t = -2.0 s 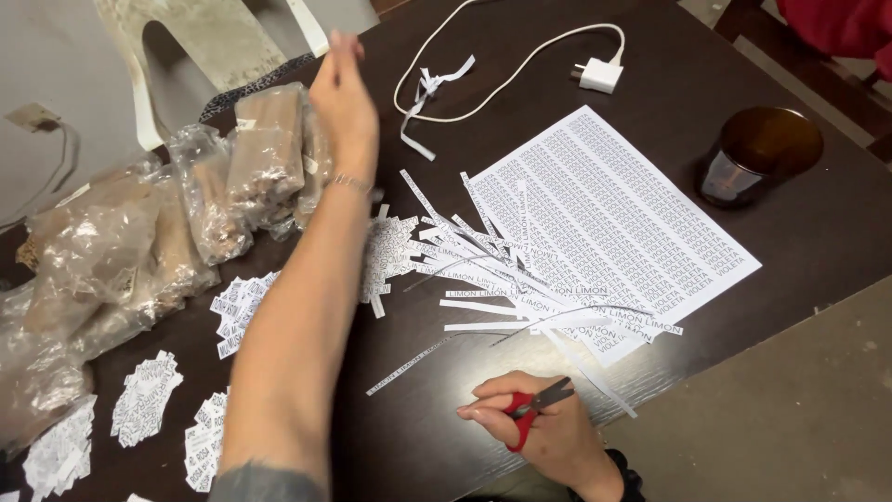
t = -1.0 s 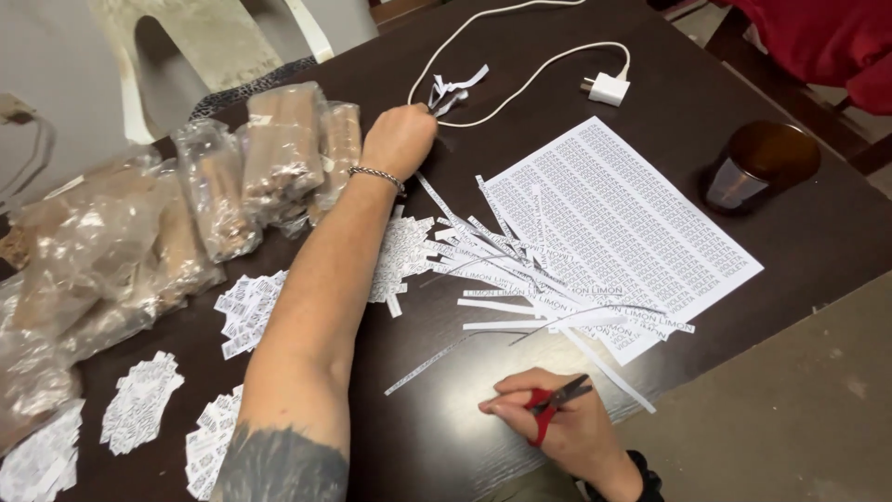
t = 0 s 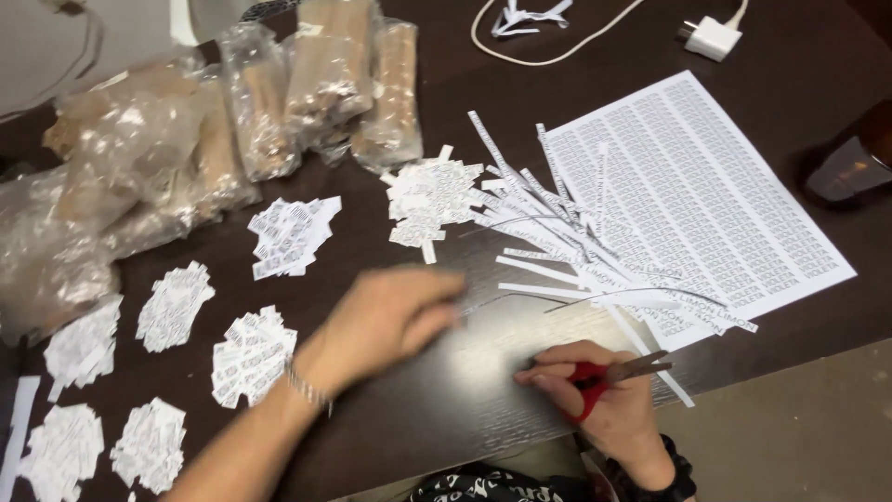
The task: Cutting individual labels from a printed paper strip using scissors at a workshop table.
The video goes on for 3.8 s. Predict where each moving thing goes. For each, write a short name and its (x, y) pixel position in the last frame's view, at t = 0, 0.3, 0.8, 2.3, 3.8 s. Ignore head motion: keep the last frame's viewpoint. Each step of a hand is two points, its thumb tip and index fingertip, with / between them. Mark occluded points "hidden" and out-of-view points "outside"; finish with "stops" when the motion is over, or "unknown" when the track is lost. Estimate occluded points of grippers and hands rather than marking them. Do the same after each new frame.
red-handled scissors: (610, 374) (603, 373) (503, 369) outside (423, 431)
paper strip printed LIMON: (471, 310) (471, 310) (468, 393) outside (233, 474)
left hand: (459, 312)/(463, 285) outside/(405, 449) (468, 454)/(435, 419) outside (282, 438)/(289, 439)
right hand: (537, 380)/(537, 361) (536, 373)/(537, 357) (512, 363)/(468, 324) outside (393, 476)/(392, 452)

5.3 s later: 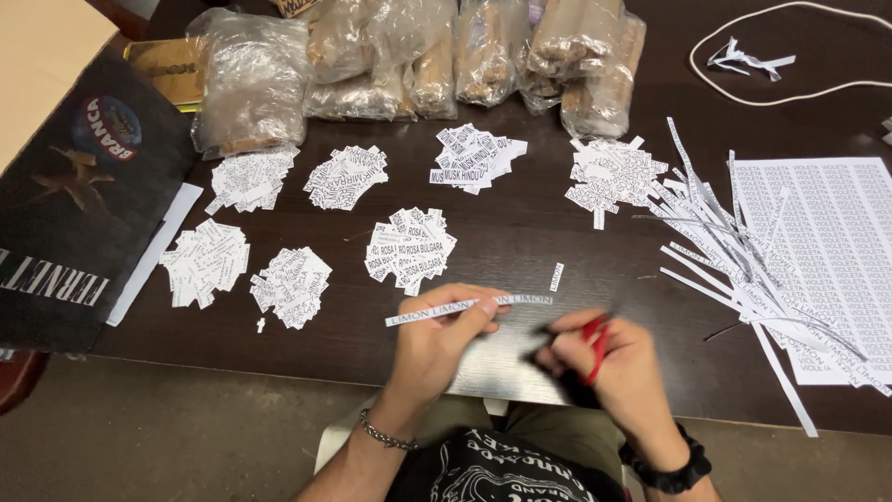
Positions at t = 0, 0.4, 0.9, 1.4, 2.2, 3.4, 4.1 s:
red-handled scissors: (599, 335) (540, 351) (560, 344) (595, 335) (562, 341) (534, 350) (739, 411)
paper strip printed LIMON: (467, 305) (492, 320) (468, 318) (484, 302) (485, 313) (517, 311) hidden
left hand: (496, 301)/(504, 301) (521, 315)/(523, 323) (517, 314)/(524, 314) (493, 301)/(503, 299) (513, 310)/(521, 310) (507, 308)/(515, 316) (578, 394)/(570, 354)
right hand: (549, 345)/(549, 329) (501, 384)/(501, 372) (523, 357)/(516, 350) (542, 342)/(542, 327) (519, 350)/(516, 344) (499, 374)/(499, 379) (731, 425)/(669, 416)

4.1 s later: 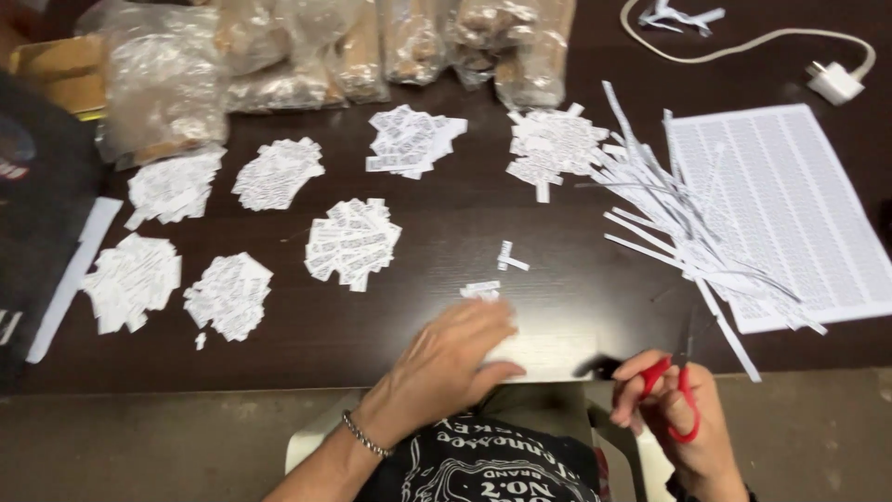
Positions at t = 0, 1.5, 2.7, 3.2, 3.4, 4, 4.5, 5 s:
red-handled scissors: (679, 370) (573, 353) (490, 348) (481, 341) (486, 335) (546, 302) (479, 342) (531, 307)
paper strip printed LIMON: hidden (468, 350) (391, 295) (414, 306) (394, 307) (395, 302) (419, 310) (404, 314)
left hand: (524, 373)/(515, 334) (435, 344)/(419, 362) (427, 288)/(450, 297) (449, 301)/(469, 311) (446, 297)/(468, 307) (419, 294)/(431, 289) (441, 301)/(455, 299) (441, 304)/(456, 300)
right hand: (670, 386)/(616, 382) (522, 355)/(522, 343) (457, 394)/(457, 361) (447, 375)/(452, 368) (455, 360)/(452, 360) (493, 319)/(493, 305) (441, 377)/(448, 375) (475, 322)/(473, 316)

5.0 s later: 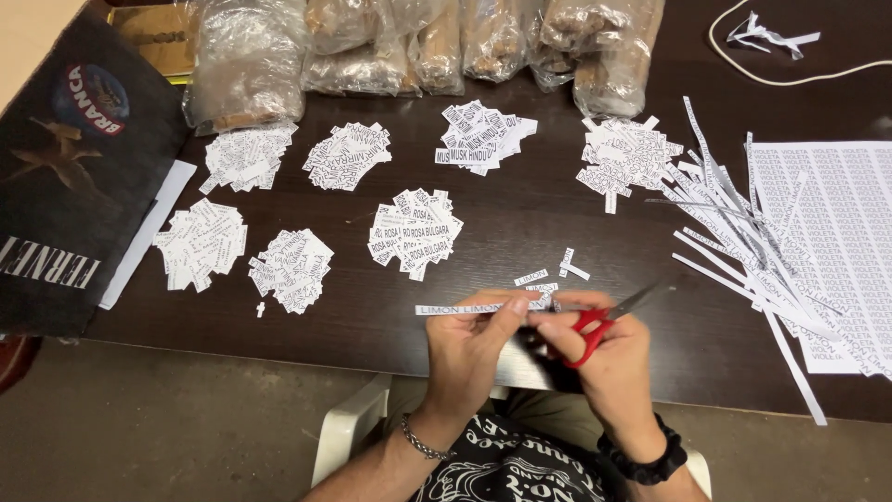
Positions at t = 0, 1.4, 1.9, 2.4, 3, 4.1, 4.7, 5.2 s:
red-handled scissors: (605, 318) (568, 334) (645, 300) (546, 342) (672, 358) (875, 453) (712, 355) (656, 333)
paper strip printed LIMON: (477, 308) (496, 305) (521, 292) (545, 297) hidden hidden hidden hidden
paper strip printed LIMON: hidden hidden hidden hidden hidden (754, 307) (593, 329) (519, 313)
left hand: (523, 304)/(535, 302) (525, 297)/(535, 301) (511, 295)/(519, 291) (533, 298)/(540, 304) (553, 344)/(486, 359) (692, 267)/(708, 280) (544, 310)/(562, 311) (561, 340)/(562, 349)
right hand: (544, 325)/(542, 319) (530, 344)/(524, 341) (583, 306)/(582, 296) (512, 375)/(520, 374) (696, 394)/(611, 384) (770, 411)/(813, 383) (640, 347)/(652, 344) (581, 333)/(597, 325)

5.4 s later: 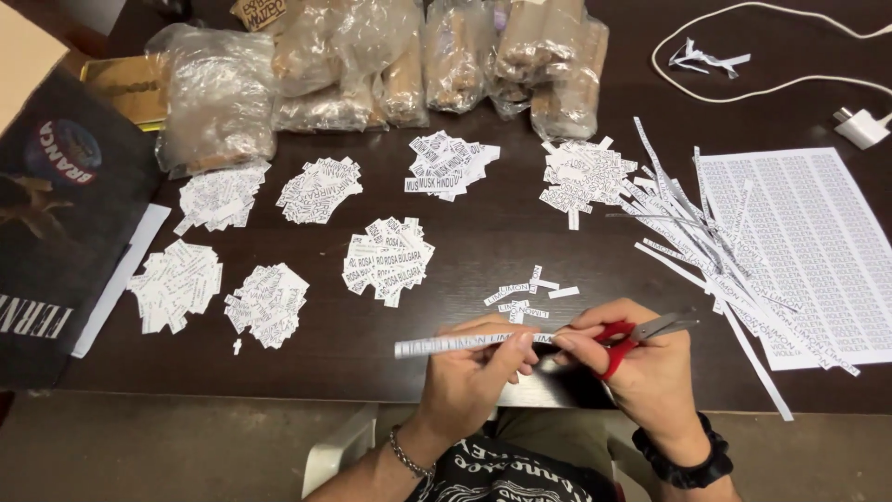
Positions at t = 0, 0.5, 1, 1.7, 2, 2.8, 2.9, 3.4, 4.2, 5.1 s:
red-handled scissors: (630, 335) (585, 340) (534, 351) (601, 318) (617, 312) (522, 352) (544, 344) (589, 326) (523, 351) (519, 362)
paper strip printed LIMON: (471, 342) (418, 301) (471, 316) (457, 322) (457, 309) (456, 316) (455, 317) (462, 307) (468, 321) (510, 306)
left hand: (531, 341)/(536, 364) (475, 286)/(490, 292) (506, 312)/(520, 320) (511, 320)/(524, 318) (484, 307)/(494, 307) (501, 308)/(517, 322) (498, 312)/(510, 309) (470, 303)/(483, 304) (495, 312)/(511, 319) (488, 315)/(501, 319)
right hand: (557, 341)/(572, 331) (551, 374)/(542, 351) (495, 385)/(497, 381) (533, 326)/(537, 319) (557, 318)/(558, 306) (491, 373)/(488, 373) (508, 355)/(503, 349) (541, 341)/(535, 323) (488, 369)/(485, 371) (489, 405)/(481, 379)

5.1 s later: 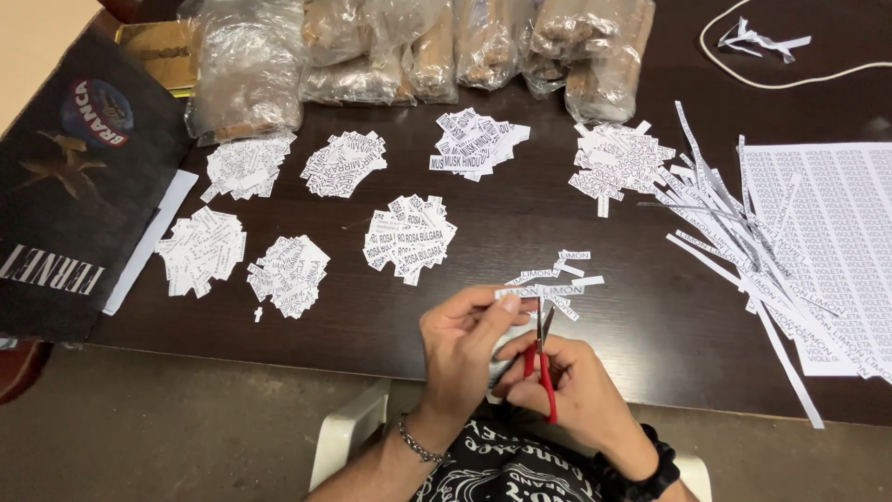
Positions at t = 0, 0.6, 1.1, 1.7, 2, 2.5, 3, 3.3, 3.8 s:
red-handled scissors: (541, 349) (553, 340) (705, 410) (800, 391) (692, 363) (685, 364) (672, 370) (616, 356) (546, 347)
paper strip printed LIMON: (537, 291) (519, 301) hidden hidden hidden hidden hidden hidden hidden
paper strip printed LIMON: hidden hidden hidden (726, 302) (646, 348) (543, 350) (490, 331) (493, 330) (454, 282)
left hand: (513, 299)/(526, 304) (518, 306)/(530, 317) (640, 328)/(614, 314) (693, 278)/(682, 288) (619, 335)/(628, 334) (476, 320)/(489, 322) (438, 334)/(429, 275) (536, 349)/(539, 374) (495, 278)/(510, 288)
right hand: (507, 390)/(500, 363) (521, 369)/(514, 370) (729, 461)/(639, 438) (705, 375)/(766, 328) (622, 372)/(643, 330) (607, 367)/(618, 356) (582, 365)/(600, 334) (553, 351)/(561, 329) (513, 399)/(512, 360)

